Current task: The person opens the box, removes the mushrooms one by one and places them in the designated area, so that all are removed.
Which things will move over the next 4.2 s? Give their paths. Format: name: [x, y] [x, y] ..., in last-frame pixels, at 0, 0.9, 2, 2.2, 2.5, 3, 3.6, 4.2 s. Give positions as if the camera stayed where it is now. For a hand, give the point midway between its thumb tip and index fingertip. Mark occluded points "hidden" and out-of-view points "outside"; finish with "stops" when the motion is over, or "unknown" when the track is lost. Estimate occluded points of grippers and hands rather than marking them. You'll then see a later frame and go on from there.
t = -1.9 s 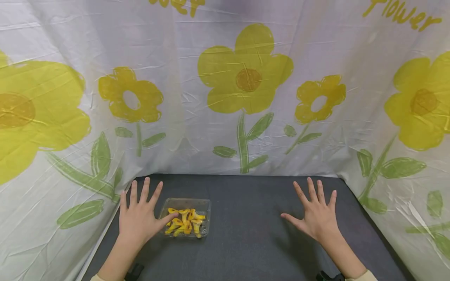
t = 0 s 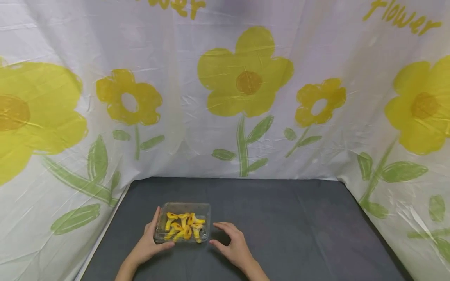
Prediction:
right hand: [207, 233] [201, 238] [202, 234] [201, 233] [202, 232] [201, 233] [201, 231] [201, 226]

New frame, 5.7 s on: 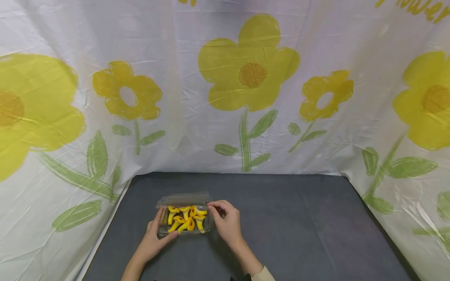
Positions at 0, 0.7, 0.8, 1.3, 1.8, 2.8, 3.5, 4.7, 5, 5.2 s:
right hand: [203, 205] [202, 199] [201, 200] [205, 190] [205, 178] [209, 172] [211, 186] [206, 188] [196, 202] [193, 207]

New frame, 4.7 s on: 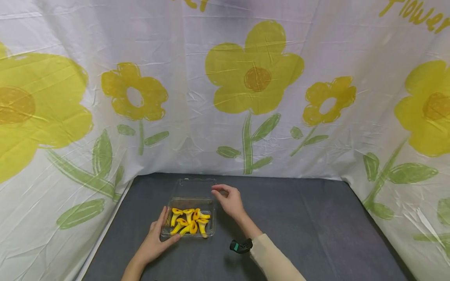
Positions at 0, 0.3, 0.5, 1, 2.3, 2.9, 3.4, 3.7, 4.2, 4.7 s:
yellow chanterelle mushroom: [201, 215] [201, 215] [201, 215] [201, 215] [202, 213] [202, 208] [204, 207] [209, 205] [211, 206] [213, 205]
right hand: [208, 189] [198, 203] [195, 208] [193, 212] [195, 210] [198, 205] [201, 202] [205, 201] [209, 203] [211, 201]

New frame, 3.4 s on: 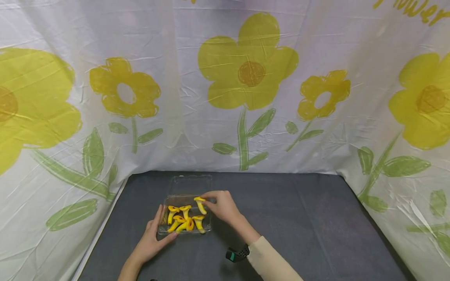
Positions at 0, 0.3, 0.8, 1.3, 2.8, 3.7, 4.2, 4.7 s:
yellow chanterelle mushroom: [200, 205] [205, 203] [207, 204] [209, 203] [232, 193] [227, 197] stops
right hand: [197, 200] [201, 198] [205, 200] [207, 198] [229, 190] [224, 193] stops

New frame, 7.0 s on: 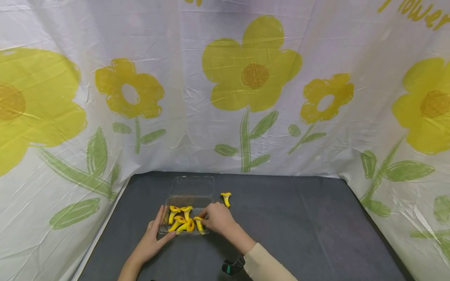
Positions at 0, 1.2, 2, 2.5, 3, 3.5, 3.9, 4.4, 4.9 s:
yellow chanterelle mushroom: [199, 224] [201, 218] [206, 214] [220, 207] [234, 202] [239, 200] stops
right hand: [195, 219] [199, 212] [204, 209] [218, 203] [232, 198] [237, 195] stops

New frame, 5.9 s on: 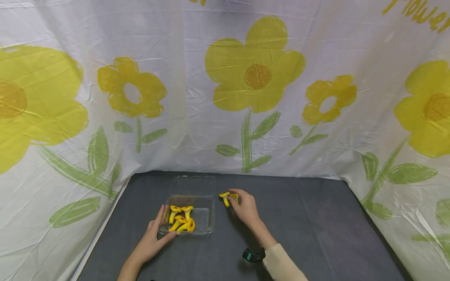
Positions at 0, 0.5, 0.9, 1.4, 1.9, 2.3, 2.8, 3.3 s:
right hand: [224, 194] [205, 202] [194, 205] [189, 208] [187, 210] [184, 209] [184, 208] [187, 203]

